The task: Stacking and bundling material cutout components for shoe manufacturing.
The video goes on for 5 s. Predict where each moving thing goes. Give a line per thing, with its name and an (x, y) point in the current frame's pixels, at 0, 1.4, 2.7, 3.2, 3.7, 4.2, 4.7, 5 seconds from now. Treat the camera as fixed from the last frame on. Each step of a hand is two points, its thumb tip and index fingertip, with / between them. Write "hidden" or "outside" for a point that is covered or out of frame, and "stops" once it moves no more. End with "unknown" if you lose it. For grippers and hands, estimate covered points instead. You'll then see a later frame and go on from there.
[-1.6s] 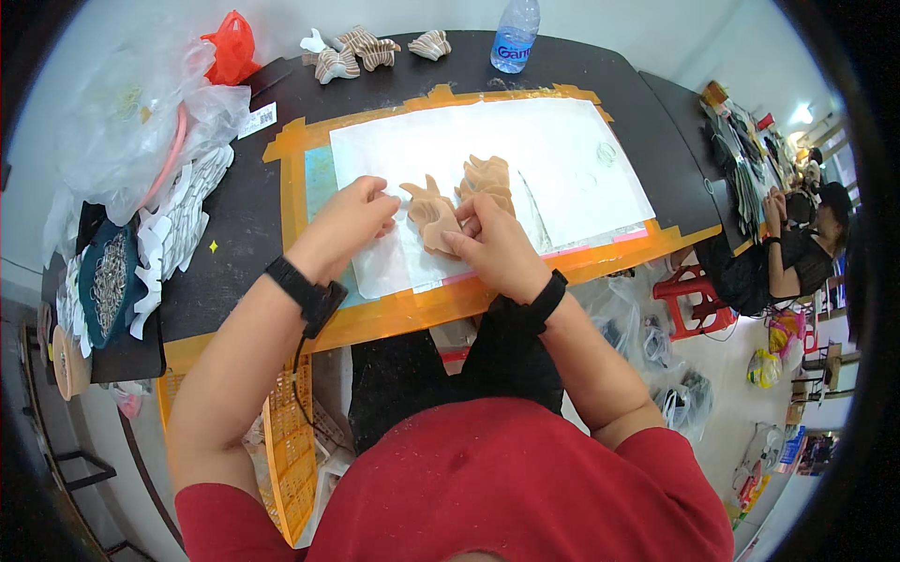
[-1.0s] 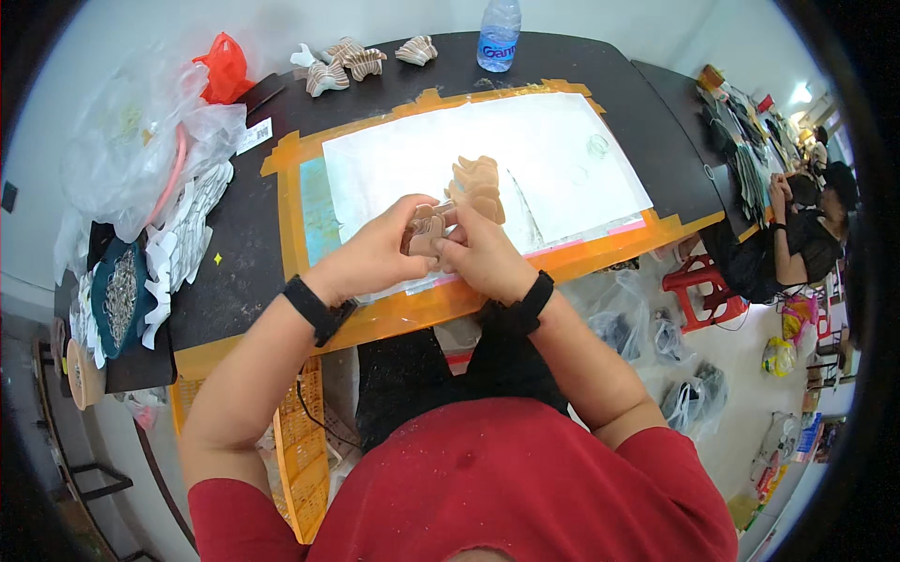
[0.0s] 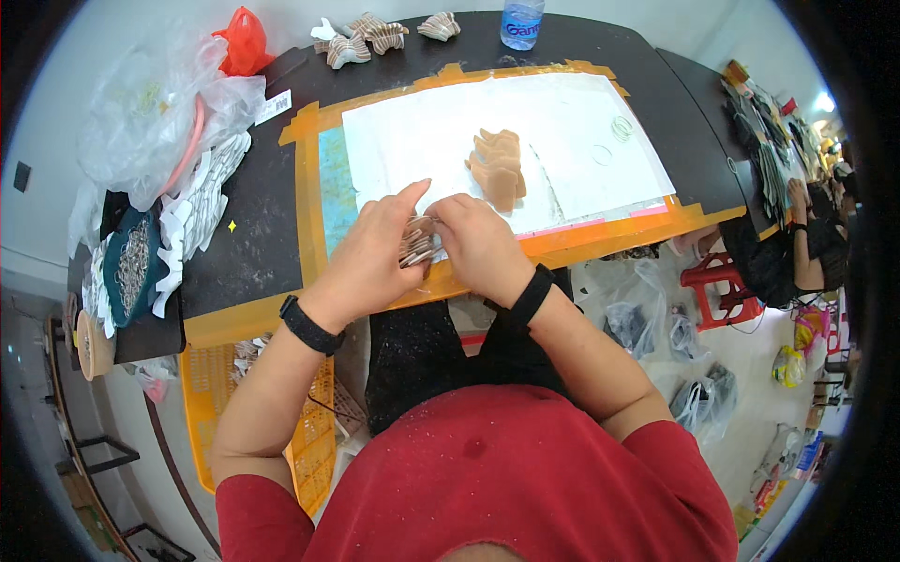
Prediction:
stack of tan cutouts with white backing: (418, 240) (412, 219) (401, 230) (405, 216) (404, 220) (401, 218) (401, 222) (398, 226)
left hand: (417, 259)/(426, 183) (387, 260)/(406, 160) (396, 249)/(403, 161) (386, 249)/(396, 175) (389, 245)/(398, 209) (395, 245)/(391, 219) (391, 254)/(384, 236) (392, 247)/(379, 188)
right hand: (446, 228)/(435, 218) (442, 213)/(431, 196) (446, 231)/(427, 227) (431, 190)/(418, 179) (426, 191)/(407, 183) (425, 200)/(409, 185) (415, 210)/(404, 193) (412, 216)/(399, 203)

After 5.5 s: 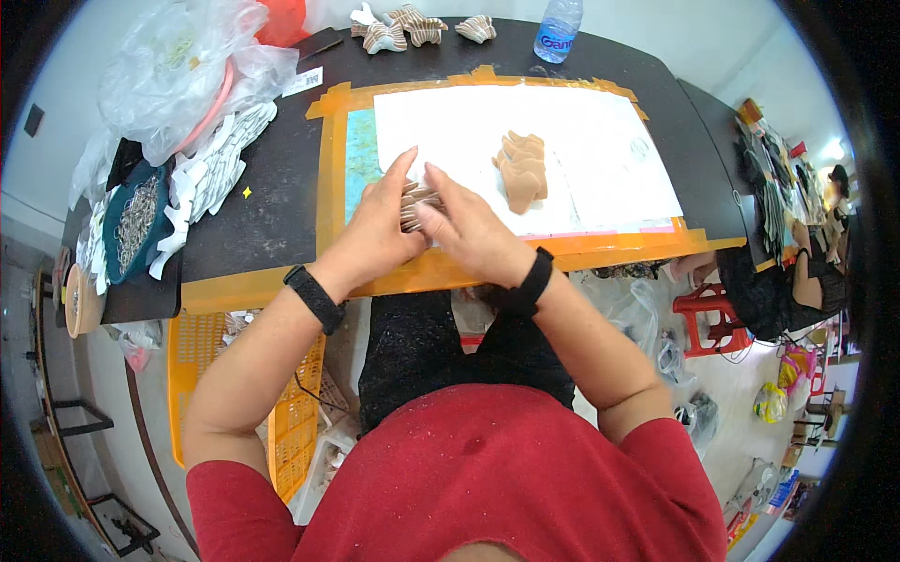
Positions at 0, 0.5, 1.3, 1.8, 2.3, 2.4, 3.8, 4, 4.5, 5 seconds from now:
stack of tan cutouts with white backing: (418, 207) (415, 205) (415, 211) (412, 216) (409, 221) (408, 219) (405, 221) (408, 223) (437, 229) (480, 280)
left hand: (417, 230)/(412, 149) (417, 232)/(406, 155) (428, 239)/(417, 152) (421, 251)/(415, 160) (415, 250)/(414, 161) (412, 252)/(414, 161) (402, 243)/(397, 198) (398, 245)/(394, 199) (431, 251)/(427, 220) (438, 325)/(439, 208)
right hand: (421, 212)/(429, 170) (436, 230)/(442, 187) (408, 246)/(434, 184) unknown

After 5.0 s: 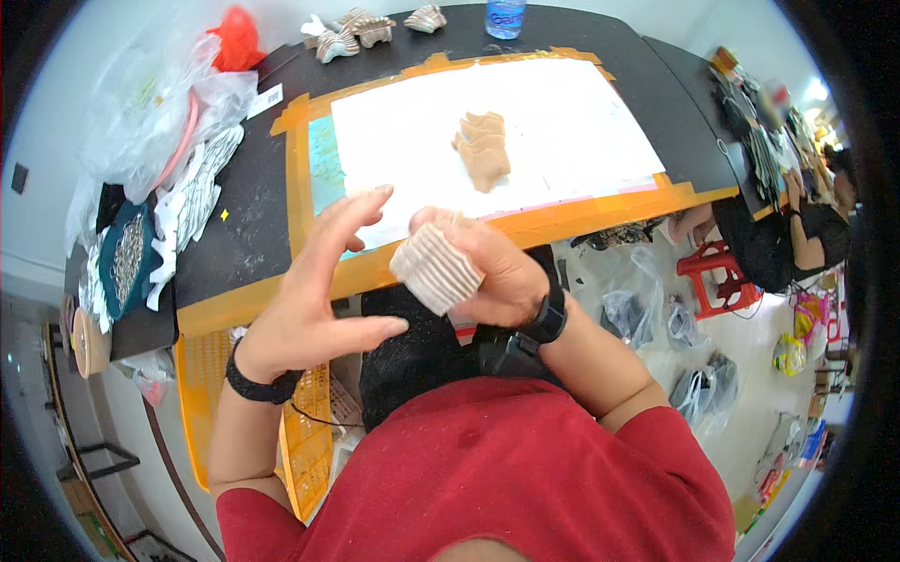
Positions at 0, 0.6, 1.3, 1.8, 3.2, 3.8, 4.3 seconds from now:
stack of tan cutouts with white backing: (437, 268) (432, 291) (487, 264) (446, 307) (472, 337) (413, 278) (381, 268)
pale rubber band: hidden (603, 130) (523, 223) (573, 290) (561, 379) (476, 329) (387, 267)
left hand: (399, 319)/(382, 203) (424, 325)/(446, 280) (481, 292)/(490, 240) (448, 342)/(426, 253) (469, 356)/(448, 309) (426, 282)/(407, 248) (387, 266)/(371, 236)
right hand: (457, 218)/(417, 221) (484, 225)/(476, 200) (531, 220)/(534, 216) (554, 230)/(541, 245) (566, 323)/(491, 282) (479, 340)/(470, 320) (465, 321)/(456, 308)

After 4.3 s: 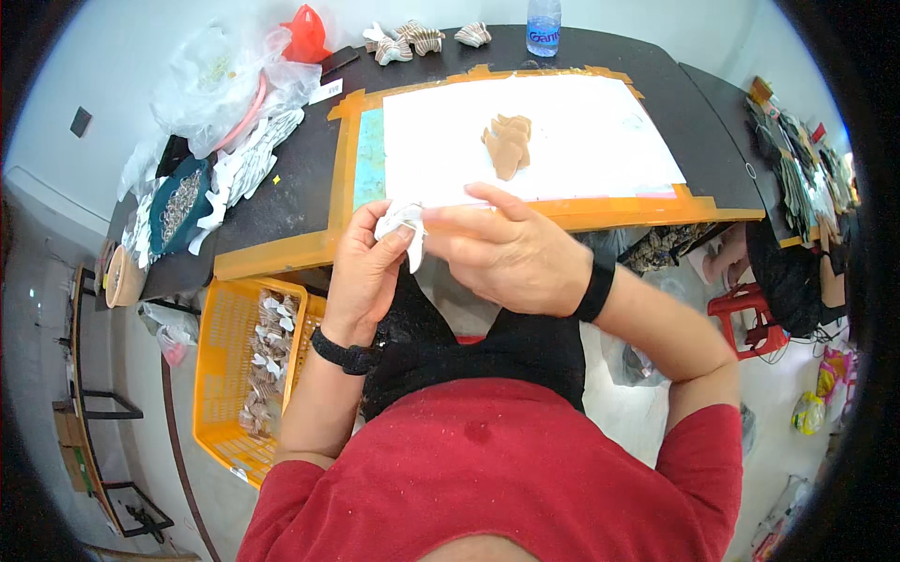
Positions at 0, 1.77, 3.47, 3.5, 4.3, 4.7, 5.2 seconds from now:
stack of tan cutouts with white backing: (402, 228) (383, 285) hidden hidden hidden hidden hidden
stack of tan cutouts: (508, 145) (508, 145) (509, 154) (508, 157) (499, 151) (493, 160) (478, 176)
pale rubber band: (404, 216) (362, 268) hidden hidden hidden hidden hidden
left hand: (407, 225)/(398, 200) (386, 294)/(374, 268) (496, 174)/(488, 128) (497, 172)/(488, 126) (504, 175)/(500, 136) (489, 177)/(482, 161) (476, 195)/(470, 181)
right hand: (467, 276)/(460, 263) (381, 271)/(361, 257) (529, 122)/(537, 122) (525, 122)/(533, 121) (490, 147)/(494, 120) (497, 177)/(502, 134) (504, 190)/(497, 152)

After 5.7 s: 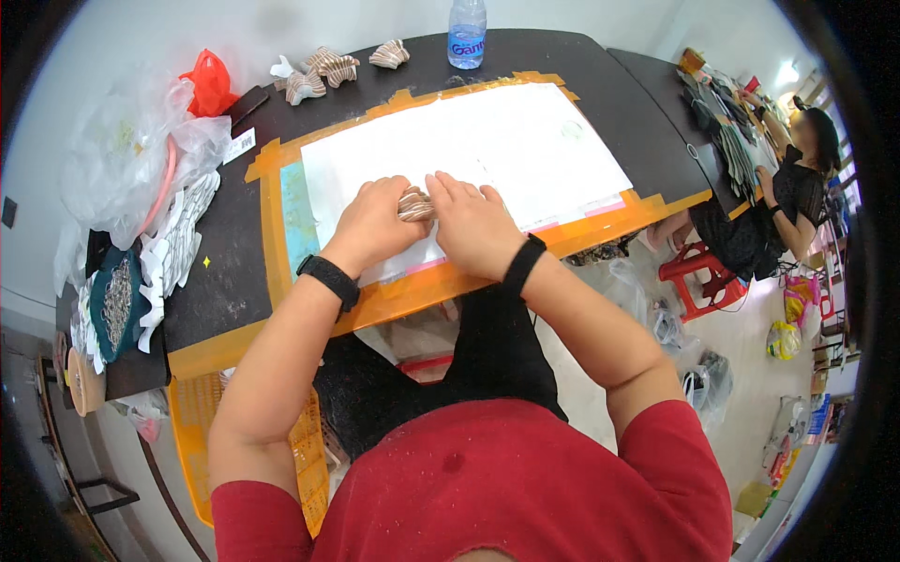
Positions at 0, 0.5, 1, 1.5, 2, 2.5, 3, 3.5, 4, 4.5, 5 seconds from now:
stack of tan cutouts: (415, 205) (414, 219) (407, 249) (414, 244) (397, 249) (403, 253) (399, 252) (406, 253) (401, 243) (412, 227) (409, 222)
left hand: (422, 224)/(409, 196) (410, 246)/(403, 199) (419, 251)/(425, 175) (412, 271)/(419, 180) (392, 280)/(384, 237) (398, 280)/(395, 224) (409, 290)/(382, 212) (412, 305)/(398, 219) (400, 269)/(400, 216) (416, 249)/(403, 216) (416, 242)/(406, 211)
right hand: (446, 218)/(434, 179) (417, 245)/(437, 190) (383, 286)/(408, 214) (417, 259)/(412, 218) (408, 266)/(415, 217) (401, 274)/(408, 213) (395, 274)/(405, 214) (410, 273)/(412, 228) (409, 264)/(413, 218) (426, 267)/(432, 202) (414, 269)/(423, 205)

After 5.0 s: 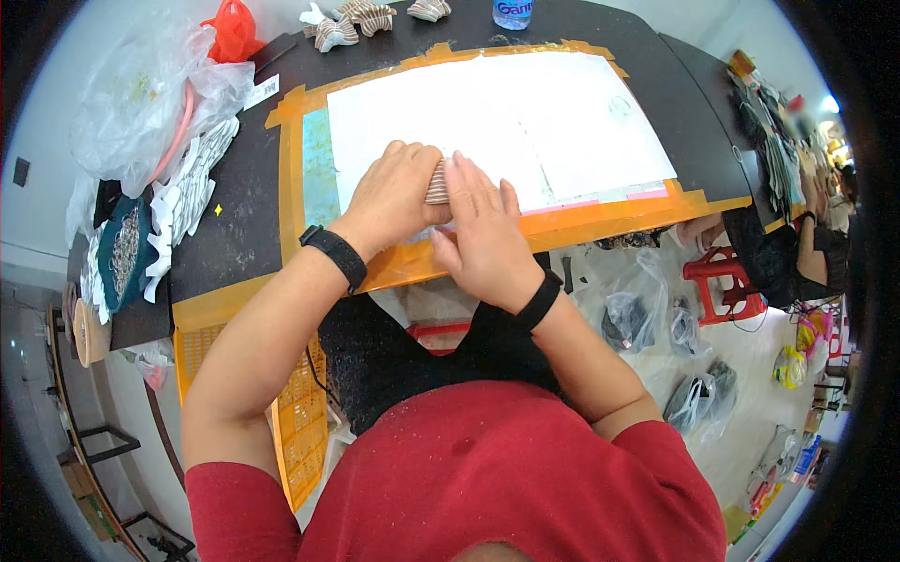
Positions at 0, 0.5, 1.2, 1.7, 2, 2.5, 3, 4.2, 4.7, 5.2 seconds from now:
stack of tan cutouts: (437, 181) (448, 191) (451, 248) (470, 254) (467, 261) (468, 213) (412, 240) (389, 268) (380, 285) (323, 257)
pale rubber band: hidden hidden hidden (615, 111) (609, 110) (555, 128) (450, 195) (381, 264) (379, 287) (329, 249)
left hand: (443, 204)/(434, 169) (454, 214)/(435, 183) (473, 285)/(459, 261) (475, 276)/(471, 246) (474, 284)/(471, 246) (471, 227)/(460, 185) (408, 255)/(411, 217) (402, 291)/(390, 253) (392, 300)/(362, 263) (320, 259)/(311, 235)
right hand: (438, 232)/(454, 164) (459, 219)/(486, 149) (475, 253)/(477, 233) (624, 115)/(620, 115) (619, 109)/(620, 109) (576, 124)/(575, 126) (471, 190)/(460, 197) (380, 294)/(369, 250) (378, 309)/(382, 255) (401, 276)/(352, 253)

